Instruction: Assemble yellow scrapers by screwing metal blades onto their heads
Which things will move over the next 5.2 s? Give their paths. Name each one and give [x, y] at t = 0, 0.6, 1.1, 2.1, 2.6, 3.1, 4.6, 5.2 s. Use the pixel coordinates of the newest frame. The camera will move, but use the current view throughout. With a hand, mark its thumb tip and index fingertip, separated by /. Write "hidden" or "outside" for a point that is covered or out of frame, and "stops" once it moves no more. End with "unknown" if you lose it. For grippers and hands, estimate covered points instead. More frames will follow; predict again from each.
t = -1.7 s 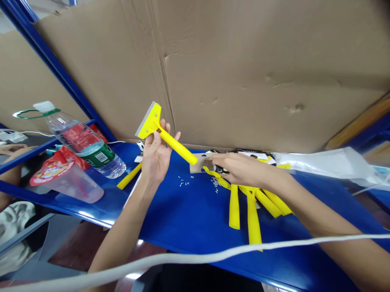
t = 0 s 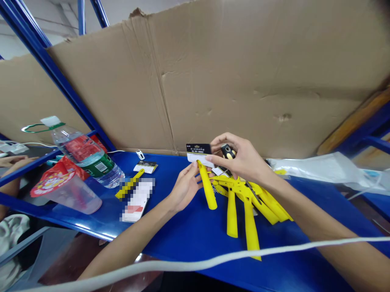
yellow scraper with blade: [206, 183] [197, 196] [204, 175] [158, 182] [160, 185] stops
black and white card sleeve: [199, 154] [197, 167] [217, 157] [173, 164] [173, 170] [169, 167] stops
yellow scraper handle: [232, 208] [232, 208] [232, 208] [232, 208] [232, 208] [232, 208] [226, 187] [188, 165]
small black screwdriver: [227, 152] [228, 161] [235, 150] [238, 158] [235, 161] hidden [257, 150] [238, 154]
left hand: [199, 161]/[205, 162] [203, 178]/[206, 185] [210, 174]/[200, 158] [172, 162]/[164, 160] [168, 167]/[163, 167] [197, 211]/[200, 198] [218, 190]/[224, 183] [191, 155]/[190, 153]
right hand: [207, 157]/[213, 147] [211, 165]/[213, 163] [220, 151]/[226, 157] [222, 165]/[225, 167] [224, 170]/[225, 169] [232, 189]/[231, 180] [235, 164]/[235, 161] [229, 162]/[227, 161]

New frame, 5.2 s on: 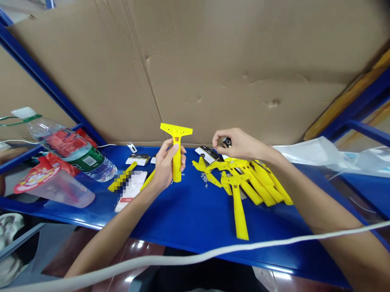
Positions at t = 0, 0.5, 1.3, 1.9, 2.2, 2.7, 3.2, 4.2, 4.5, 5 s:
yellow scraper handle: [177, 154] [171, 162] [179, 170] [184, 183] [182, 179] [175, 168] [177, 171] [179, 173] [182, 179] [182, 180]
yellow clamp plate: hidden hidden [210, 143] [198, 163] [193, 157] [180, 148] [184, 152] [187, 154] [192, 158] [195, 160]
metal scraper blade: hidden hidden hidden hidden hidden hidden [208, 168] [204, 151] [203, 136] [209, 155]
small black screwdriver: [227, 142] [226, 141] [225, 139] [209, 152] [211, 149] hidden hidden [221, 147] [226, 136] [223, 139]
left hand: [180, 145]/[179, 143] [175, 145]/[173, 151] [188, 156]/[190, 156] [198, 164]/[203, 166] [194, 160]/[198, 164] [180, 150]/[185, 154] [184, 153]/[188, 159] [187, 155]/[191, 160] [192, 159]/[196, 165] [195, 161]/[197, 168]
right hand: [218, 150]/[217, 150] [217, 170]/[214, 166] [210, 141]/[210, 143] [195, 158]/[199, 161] [196, 149]/[199, 155] [209, 168]/[210, 166] [206, 171]/[211, 170] [212, 151]/[213, 153] [210, 137]/[213, 140] [214, 153]/[214, 156]

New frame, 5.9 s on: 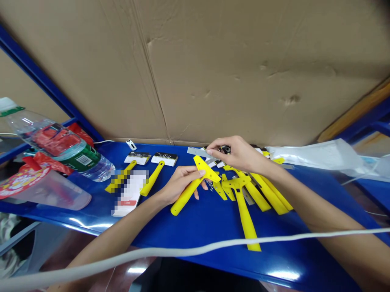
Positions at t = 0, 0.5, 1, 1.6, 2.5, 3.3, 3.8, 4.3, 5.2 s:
yellow scraper handle: [190, 190] [189, 191] [191, 192] [191, 192] [194, 198] [194, 199] [191, 197] [190, 190] [189, 186]
yellow clamp plate: [207, 170] [207, 170] [210, 174] [210, 175] [215, 184] [215, 185] [213, 180] [207, 170] [203, 165]
left hand: [207, 171]/[205, 179] [207, 173]/[209, 178] [211, 176]/[213, 184] [212, 177]/[213, 185] [216, 188]/[211, 196] [216, 189]/[209, 198] [212, 182]/[211, 192] [206, 170]/[208, 179] [203, 166]/[207, 170]
right hand: [209, 152]/[206, 155] [208, 153]/[206, 156] [209, 155]/[211, 158] [207, 150]/[205, 152] [202, 152]/[201, 150] [202, 154]/[201, 152] [201, 159]/[201, 160] [203, 160]/[202, 159] [208, 162]/[201, 157]

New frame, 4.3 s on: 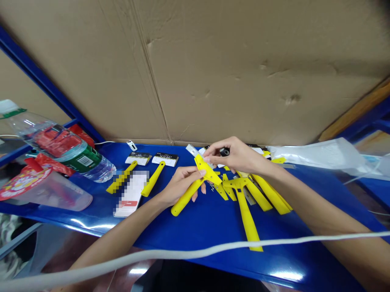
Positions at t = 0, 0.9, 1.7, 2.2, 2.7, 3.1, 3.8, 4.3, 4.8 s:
yellow scraper handle: [191, 191] [190, 186] [188, 184] [188, 183] [189, 183] [179, 173] [157, 158] [163, 161] [176, 171]
yellow clamp plate: [208, 170] [204, 165] [200, 160] [199, 159] [197, 158] hidden hidden hidden hidden
metal scraper blade: [194, 152] [199, 151] [202, 156] [201, 155] [198, 153] [182, 144] [151, 128] [162, 132] [179, 143]
small black screwdriver: [224, 152] [227, 151] [229, 153] [228, 153] [228, 153] hidden hidden hidden [221, 138]
left hand: [207, 170]/[209, 179] [203, 166]/[208, 170] [200, 163]/[203, 165] [199, 163]/[202, 167] [197, 163]/[200, 166] [182, 152]/[185, 158] [153, 136]/[157, 143] [162, 139]/[167, 146] [179, 149]/[182, 154]
right hand: [203, 160]/[203, 159] [209, 162]/[202, 157] [210, 166]/[204, 161] [210, 165]/[204, 163] [208, 161]/[201, 160] [214, 173]/[213, 176] [185, 186]/[181, 184] [186, 182]/[186, 185] [203, 135]/[200, 139]

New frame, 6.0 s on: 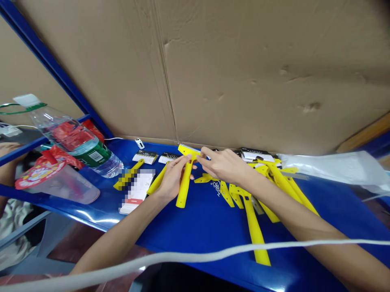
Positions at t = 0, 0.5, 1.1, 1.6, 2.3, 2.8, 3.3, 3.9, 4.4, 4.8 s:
yellow scraper handle: [186, 178] [186, 179] [189, 180] [188, 182] [189, 183] [191, 180] [218, 167] [212, 196] [213, 194] [215, 198]
metal scraper blade: [191, 148] [192, 148] [198, 151] [197, 151] [199, 151] [200, 150] [224, 136] [205, 162] [206, 162] [206, 166]
small black screwdriver: hidden hidden [218, 153] [219, 155] [218, 155] [222, 153] [258, 138] [229, 158] [225, 159] [226, 160]
left hand: [193, 156]/[194, 158] [195, 156]/[197, 158] [200, 159]/[201, 165] [201, 159]/[203, 164] [202, 161]/[202, 168] [202, 159]/[205, 161] [194, 179]/[193, 178] [196, 164]/[193, 163] [202, 166]/[201, 165] [202, 173]/[202, 167]
right hand: [205, 163]/[201, 160] [202, 160]/[199, 160] [203, 162]/[204, 154] [203, 160]/[200, 161] [203, 164]/[207, 158] [203, 163]/[209, 162] [232, 150]/[234, 150] [214, 171]/[218, 171] [213, 170]/[215, 169] [212, 172]/[213, 173]

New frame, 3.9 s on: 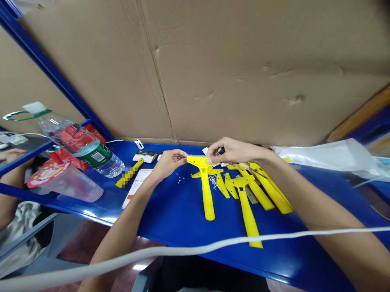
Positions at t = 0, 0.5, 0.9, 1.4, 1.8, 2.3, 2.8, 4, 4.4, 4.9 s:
yellow scraper handle: [206, 187] [207, 185] [209, 189] [198, 171] [194, 173] [190, 146] [194, 146] [166, 158] [174, 162] [180, 168]
metal scraper blade: [199, 156] [200, 156] [200, 160] [197, 142] [196, 144] [195, 138] [197, 141] [170, 124] [182, 132] [189, 136]
small black screwdriver: [220, 151] [217, 152] [218, 153] [220, 142] [216, 145] [215, 143] [215, 143] hidden [221, 138] [225, 135]
left hand: [191, 159]/[189, 158] [196, 160]/[195, 160] [197, 167]/[196, 161] [187, 147]/[196, 148] [196, 154]/[196, 149] [191, 161]/[199, 143] [196, 161]/[199, 148] [168, 145]/[166, 134] [176, 148]/[176, 139] [185, 154]/[182, 145]
right hand: [207, 163]/[212, 164] [206, 163]/[209, 162] [205, 165]/[207, 167] [203, 151]/[204, 151] [200, 154]/[202, 152] [193, 149]/[198, 147] [191, 149]/[196, 147] [186, 178]/[185, 180] [197, 145]/[195, 148] [204, 139]/[202, 144]

